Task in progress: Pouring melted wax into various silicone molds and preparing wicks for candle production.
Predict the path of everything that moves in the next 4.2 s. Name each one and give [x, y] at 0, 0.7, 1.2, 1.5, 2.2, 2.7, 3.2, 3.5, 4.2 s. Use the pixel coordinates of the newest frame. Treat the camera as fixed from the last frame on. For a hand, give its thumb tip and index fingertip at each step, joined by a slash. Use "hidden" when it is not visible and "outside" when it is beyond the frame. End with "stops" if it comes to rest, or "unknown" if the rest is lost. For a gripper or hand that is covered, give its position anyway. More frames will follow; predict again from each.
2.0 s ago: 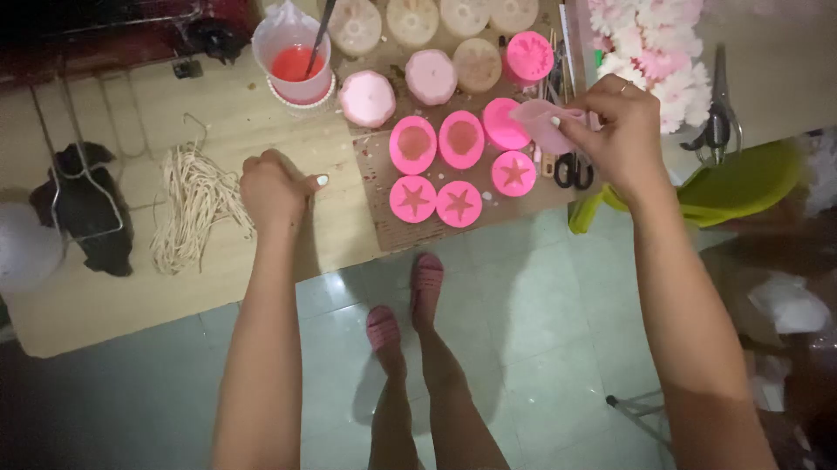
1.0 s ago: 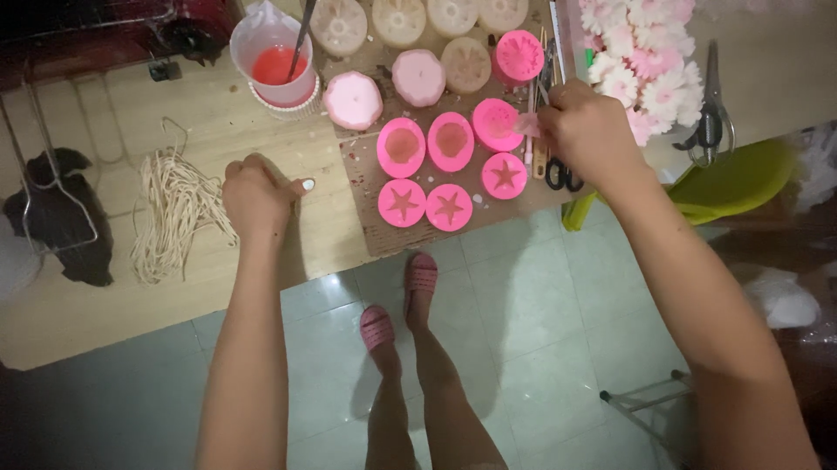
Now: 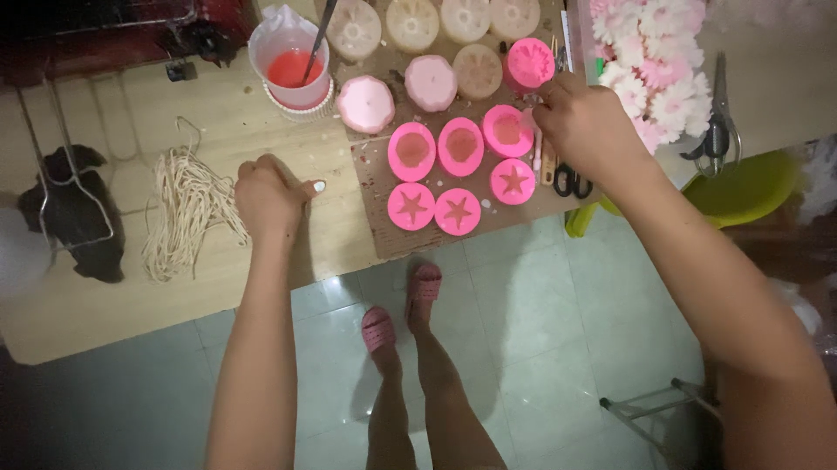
small pink plastic pouring cup: [530, 117] [535, 94] outside outside hidden hidden hidden hidden hidden
left hand: [322, 188]/[277, 176] [311, 186]/[273, 173] [312, 197]/[275, 181] [312, 198]/[276, 179] [307, 193]/[271, 173] [303, 196]/[274, 173] [308, 198]/[274, 178] [304, 193]/[273, 175] [301, 199]/[274, 179]
right hand: [549, 127]/[553, 123] [554, 110]/[565, 86] outside outside outside outside outside outside outside

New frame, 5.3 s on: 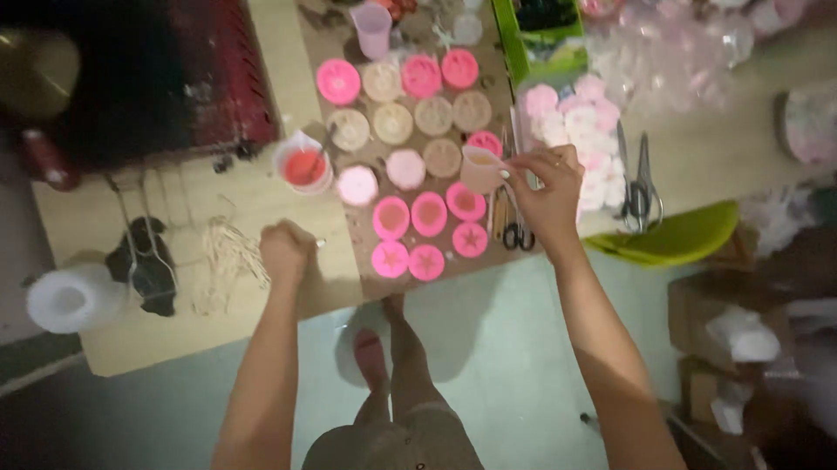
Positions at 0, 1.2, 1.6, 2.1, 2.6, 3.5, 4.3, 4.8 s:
small translucent cup of yellowish wax: [481, 168] [506, 215] [504, 216] [504, 216] [503, 215] [506, 215] [504, 213] [507, 207]
right hand: [503, 170]/[509, 161] [525, 216]/[523, 207] [523, 217]/[519, 207] [522, 218]/[519, 208] [523, 216]/[519, 207] [526, 215]/[522, 207] [523, 215]/[520, 202] [530, 208]/[529, 196]

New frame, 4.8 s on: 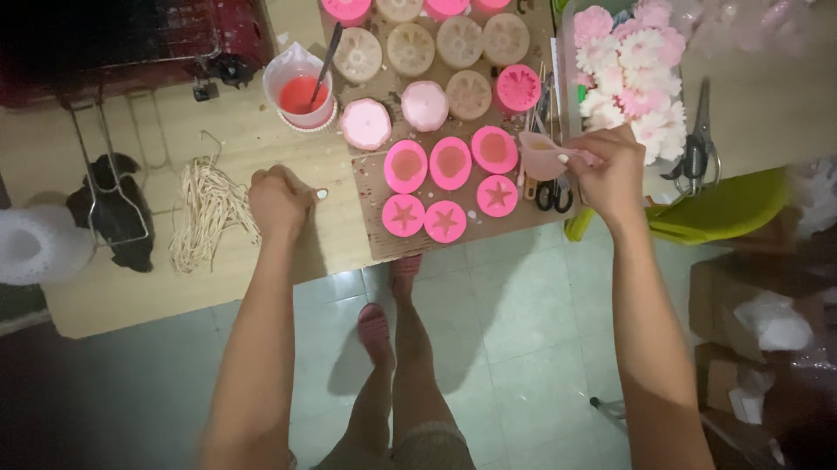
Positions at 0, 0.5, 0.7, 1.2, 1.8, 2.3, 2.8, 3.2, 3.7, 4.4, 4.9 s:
small translucent cup of yellowish wax: [541, 157] [535, 177] [520, 191] [494, 203] [496, 191] [493, 191] [490, 193] [492, 190] [460, 96] outside outside
left hand: [323, 196]/[290, 193] [321, 201]/[291, 192] [323, 201]/[289, 191] [324, 203]/[289, 191] [325, 205]/[287, 194] [324, 206]/[287, 195] [325, 206]/[288, 197] [324, 207]/[289, 198] [312, 200]/[281, 186] [308, 201]/[281, 187] [306, 208]/[280, 187]
right hand: [570, 157]/[571, 142] [569, 176]/[567, 164] [552, 191]/[551, 179] [514, 204]/[516, 196] [512, 192]/[511, 182] [514, 193]/[512, 179] [506, 196]/[505, 185] [512, 191]/[516, 179] [481, 89]/[487, 71] outside outside

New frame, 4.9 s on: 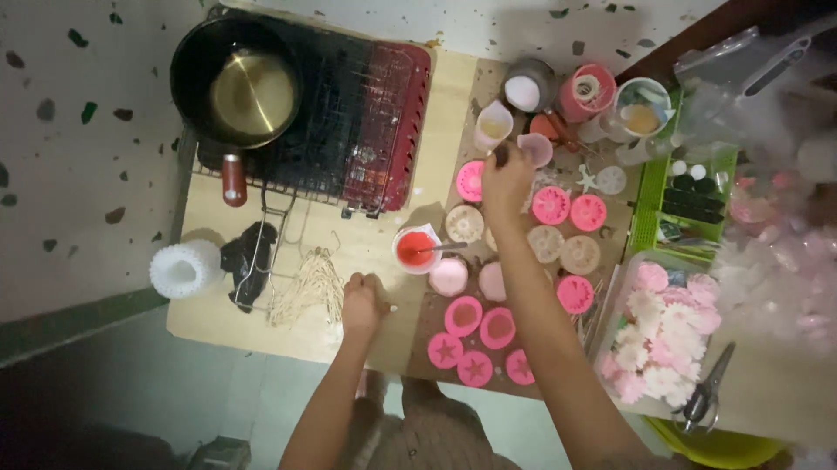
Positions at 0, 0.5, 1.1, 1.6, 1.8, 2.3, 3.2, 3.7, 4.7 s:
metal stirring spoon: [441, 248] [417, 254] [411, 252] [417, 257] [409, 282] [413, 308] [419, 270] stops
left hand: [386, 309]/[375, 285] [383, 304]/[369, 286] [383, 314]/[371, 284] [382, 314]/[371, 285] [387, 310]/[373, 297] [376, 299]/[374, 297] [354, 334]/[353, 322] [323, 343]/[319, 339] [319, 344]/[317, 337]
right hand: [494, 155]/[504, 144] [419, 259]/[416, 247] [413, 257]/[417, 251] [415, 265]/[419, 256] [415, 309]/[415, 292] [412, 361]/[409, 347] [463, 288]/[462, 268] [521, 187]/[528, 177] [487, 202]/[521, 177]

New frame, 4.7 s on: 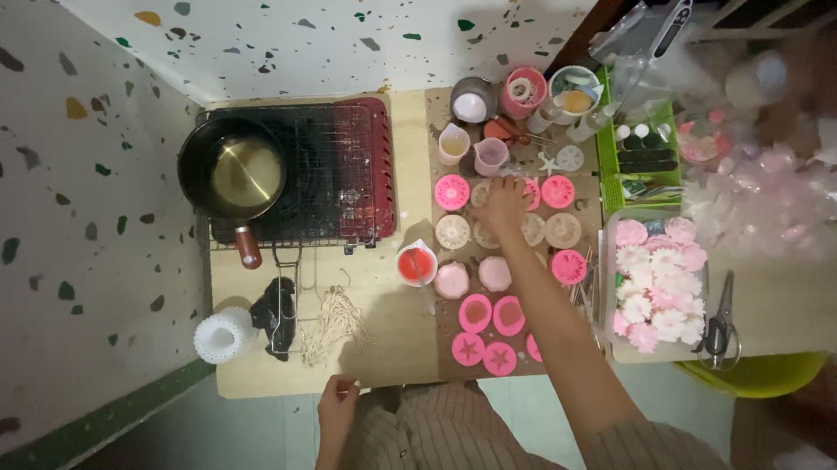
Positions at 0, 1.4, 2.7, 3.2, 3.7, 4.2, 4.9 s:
translucent round silicone flower mold: [485, 196] [556, 418] [559, 429] [561, 420] [562, 414] [558, 411] outside
left hand: [355, 384]/[351, 379] [529, 421]/[551, 408] [561, 440]/[572, 422] [569, 424]/[577, 418] [573, 414]/[578, 411] [574, 408]/[576, 405] outside/[751, 465]
right hand: [473, 212]/[497, 181] outside/[615, 420] [601, 436]/[606, 425] [601, 426]/[607, 422] [602, 424]/[606, 422] [594, 419]/[603, 424] outside

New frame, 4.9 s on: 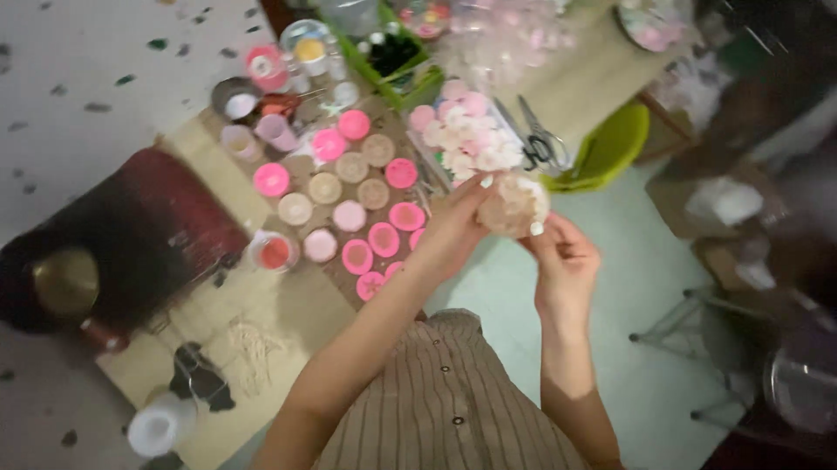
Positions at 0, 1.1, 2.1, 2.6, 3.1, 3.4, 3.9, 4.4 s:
translucent round silicone flower mold: [513, 205] [630, 226] [310, 175] [310, 223] [332, 219] [336, 218] [344, 199] [373, 190]
knife with a tan handle: hidden hidden [434, 196] [434, 196] [426, 189] [419, 181] [459, 143] [478, 227]
left hand: [485, 182]/[503, 174] [523, 132]/[524, 100] [275, 176]/[297, 159] [278, 220]/[300, 206] [298, 214]/[320, 203] [303, 216]/[323, 207] [305, 198]/[330, 185] [334, 190]/[356, 168]
right hand: [534, 230]/[536, 212] [660, 257]/[653, 243] [513, 219]/[514, 224] [456, 214]/[461, 213] [431, 211]/[437, 202] [423, 203]/[432, 195] [486, 159]/[489, 143] [558, 231]/[552, 226]

